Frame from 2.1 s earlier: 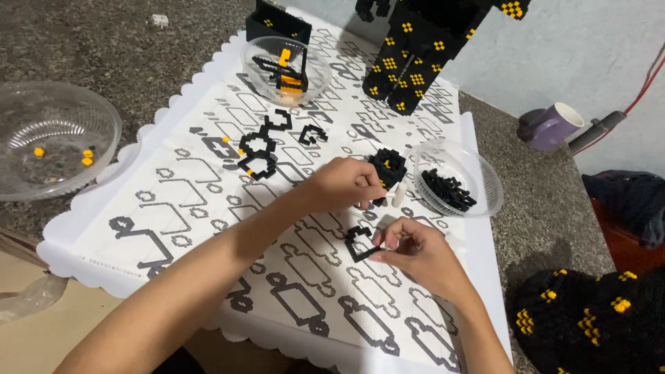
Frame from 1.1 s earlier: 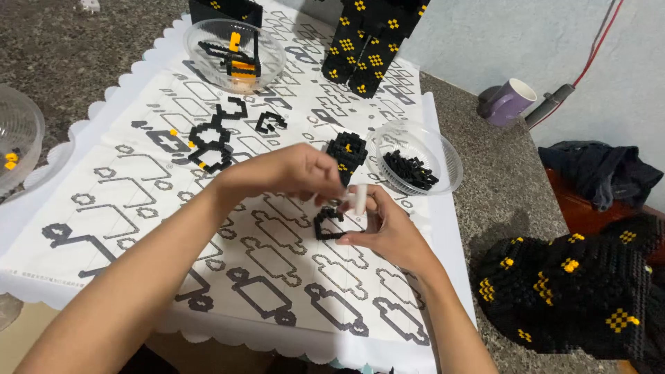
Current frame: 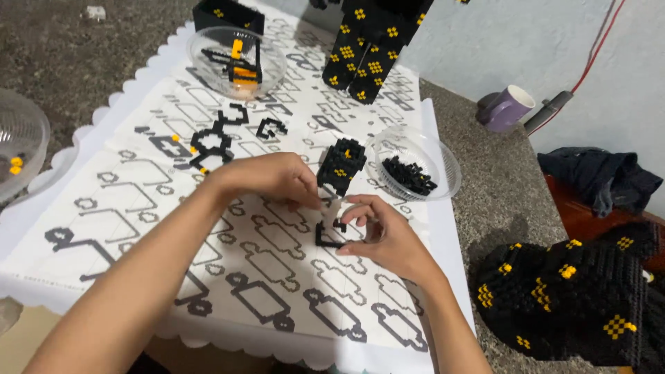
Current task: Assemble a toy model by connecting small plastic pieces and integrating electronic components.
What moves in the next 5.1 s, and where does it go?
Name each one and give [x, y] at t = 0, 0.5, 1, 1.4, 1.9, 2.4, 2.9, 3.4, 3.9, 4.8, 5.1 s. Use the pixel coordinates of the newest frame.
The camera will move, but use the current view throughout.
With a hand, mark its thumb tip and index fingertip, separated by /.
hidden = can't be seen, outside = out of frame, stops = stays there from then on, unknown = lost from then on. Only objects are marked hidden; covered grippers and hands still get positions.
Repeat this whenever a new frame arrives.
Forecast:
small black brick frame assembly: [329, 234] [330, 235] [332, 233] [332, 233] [331, 231] [337, 231] [359, 213] [359, 195] [359, 194] [344, 174] [348, 182]
small white plastic hammer tool: [331, 211] [331, 210] [318, 215] [319, 216] [348, 205] [357, 194] [337, 208] [351, 211] stops
clear plastic bowl of black bricks: [416, 165] [416, 165] [416, 165] [416, 165] [416, 165] [416, 165] [416, 165] [416, 165] [416, 165] [432, 166] [426, 169]
left hand: [314, 200]/[320, 206] [313, 201]/[324, 203] [304, 213]/[312, 210] [308, 211]/[315, 211] [340, 202]/[330, 206] [347, 192]/[343, 188] [356, 196]/[356, 196] [351, 185]/[352, 182] [353, 184]/[354, 179] [343, 164]/[344, 161] [347, 172]/[348, 168]
right hand: [340, 255]/[346, 203] [342, 253]/[346, 203] [342, 253]/[346, 202] [342, 252]/[348, 203] [342, 251]/[349, 203] [346, 254]/[359, 195] [371, 238]/[382, 180] [377, 205]/[389, 176] [383, 202]/[388, 180] [426, 183]/[436, 176] [398, 204]/[412, 195]

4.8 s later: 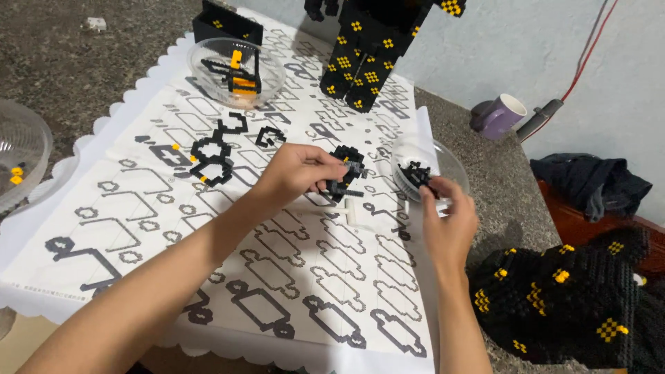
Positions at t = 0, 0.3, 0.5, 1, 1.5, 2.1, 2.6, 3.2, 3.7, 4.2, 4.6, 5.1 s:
small black brick frame assembly: [344, 181] [347, 188] [350, 193] [352, 195] [352, 193] [352, 196] [353, 196] [352, 197] [353, 198] [354, 196] [355, 200] [373, 216]
clear plastic bowl of black bricks: [429, 172] [424, 175] [414, 183] [413, 180] [409, 186] [421, 193] stops
left hand: [343, 171]/[343, 169] [347, 179]/[348, 175] [348, 184]/[349, 180] [351, 186]/[351, 181] [353, 186]/[352, 181] [351, 187]/[351, 183] [350, 185]/[350, 181] [351, 188]/[351, 183] [351, 189]/[350, 184] [352, 188]/[351, 182] [352, 192]/[352, 186] [369, 206]/[370, 205]
right hand: [423, 189]/[433, 182] [396, 210]/[410, 201] [396, 217]/[403, 204] [426, 206]/[436, 191] [407, 211]/[400, 189] [394, 217]/[394, 200] [407, 205]/[404, 198] [402, 219]/[398, 189] [397, 215]/[393, 184] [403, 210]/[405, 178] [418, 200]/[423, 173] [384, 205]/[399, 181]

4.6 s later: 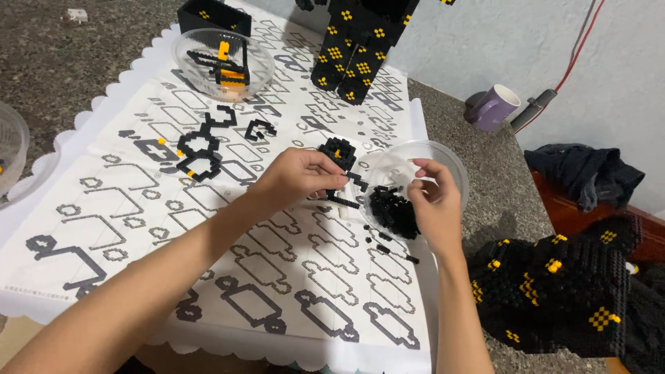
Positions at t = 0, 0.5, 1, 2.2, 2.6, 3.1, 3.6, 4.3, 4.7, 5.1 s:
small black brick frame assembly: [346, 191] [365, 207] [357, 196] [348, 185] stops
small bunch of loose black bricks: [383, 247] [383, 247] [383, 247] [380, 246] [380, 243] [381, 244] [372, 239] [394, 194] hidden hidden
left hand: [342, 183]/[342, 177] [359, 197]/[361, 196] [357, 186]/[360, 187] [346, 173]/[351, 175] stops
right hand: [411, 190]/[415, 163] [376, 196]/[391, 172] [411, 255]/[403, 249] [382, 255]/[373, 236] [380, 252]/[371, 233] [381, 251]/[375, 236] [376, 249]/[371, 238] [387, 209]/[388, 205] [369, 256]/[356, 233] [369, 258]/[360, 236]

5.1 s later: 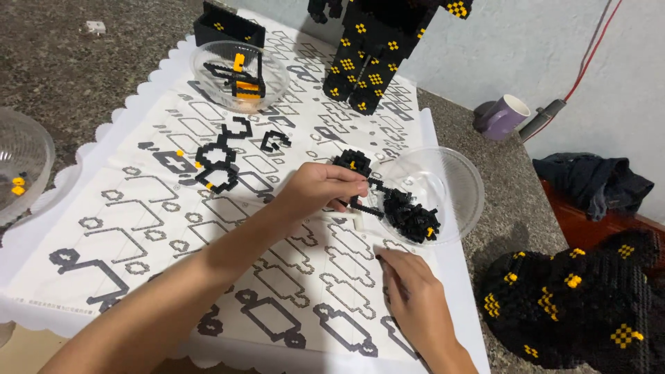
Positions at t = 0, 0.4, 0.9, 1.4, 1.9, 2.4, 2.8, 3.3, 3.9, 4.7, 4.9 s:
small black brick frame assembly: [367, 198] [367, 204] [372, 221] [372, 221] [363, 202] stops
left hand: [366, 185]/[368, 186] [367, 193]/[367, 191] [372, 212]/[372, 203] [370, 211]/[373, 209] [363, 189]/[365, 175] [366, 202]/[364, 189] [370, 196]/[374, 189] [371, 198]/[374, 189] [376, 209]/[381, 197] [381, 203]/[386, 189] [379, 198]/[383, 190]
right hand: [386, 272]/[377, 249] [408, 264]/[387, 240] [381, 206]/[378, 192] [368, 219]/[377, 197] [386, 207]/[392, 187] [378, 214]/[386, 188] [376, 213]/[384, 189] [377, 212]/[385, 191] [381, 214]/[382, 195] stops

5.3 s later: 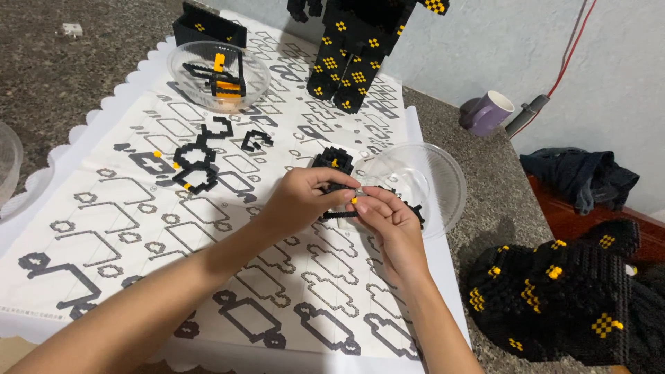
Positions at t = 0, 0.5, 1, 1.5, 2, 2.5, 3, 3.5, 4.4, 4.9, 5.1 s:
small black brick frame assembly: [339, 203] [337, 204] [335, 205] [334, 206] [333, 207] [330, 209] [308, 242] [316, 240] [317, 237] [319, 239] [315, 243]
small white plastic hammer tool: hidden hidden hidden hidden hidden hidden hidden [325, 213] [345, 219] [340, 222] [344, 229]
left hand: [350, 191]/[353, 187] [345, 192]/[347, 188] [344, 195]/[346, 190] [340, 197]/[344, 190] [342, 197]/[348, 193] [338, 200]/[343, 196] [330, 233]/[331, 228] [329, 214]/[319, 206] [330, 217]/[334, 219] [326, 216]/[326, 219] [325, 226]/[327, 222]
right hand: [359, 208]/[363, 189] [358, 210]/[362, 193] [359, 210]/[361, 193] [358, 211]/[360, 194] [355, 211]/[357, 194] [353, 214]/[355, 196] [340, 233]/[337, 213] [334, 246]/[331, 217] [334, 246]/[342, 222] [339, 244]/[344, 222] [343, 246]/[341, 221]

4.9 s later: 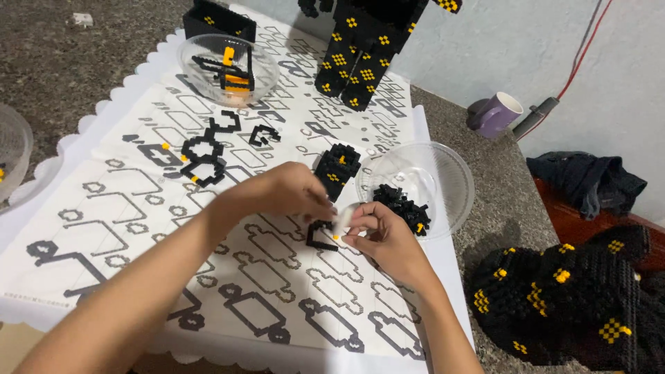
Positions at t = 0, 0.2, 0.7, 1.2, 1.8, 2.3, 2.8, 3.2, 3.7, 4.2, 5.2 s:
small black brick frame assembly: [322, 236] [319, 239] [315, 237] [318, 234] [318, 234] [317, 240] [319, 243] [347, 208] [336, 171] [343, 177] [343, 180]
small white plastic hammer tool: [344, 219] [347, 227] [334, 228] [351, 222] [345, 217] [345, 188] [335, 207] [337, 209] stops
tiny black brick: hidden hidden hidden hidden hidden hidden hidden hidden hidden [408, 210] [429, 191]
left hand: [330, 213]/[329, 216] [329, 223]/[330, 219] [327, 225]/[329, 223] [337, 224]/[338, 220] [335, 214]/[332, 210] [332, 184]/[331, 192] [329, 201]/[334, 184] [353, 197]/[349, 196] [331, 151]/[332, 157] [343, 163]/[341, 171] [344, 167]/[341, 176]
right hand: [342, 241]/[347, 219] [346, 244]/[345, 218] [345, 246]/[347, 224] [348, 242]/[348, 223] [353, 242]/[349, 224] [332, 241]/[348, 215] [331, 251]/[339, 225] [360, 219]/[380, 199] [450, 186]/[460, 183] [409, 219]/[405, 209] [424, 197]/[431, 179]

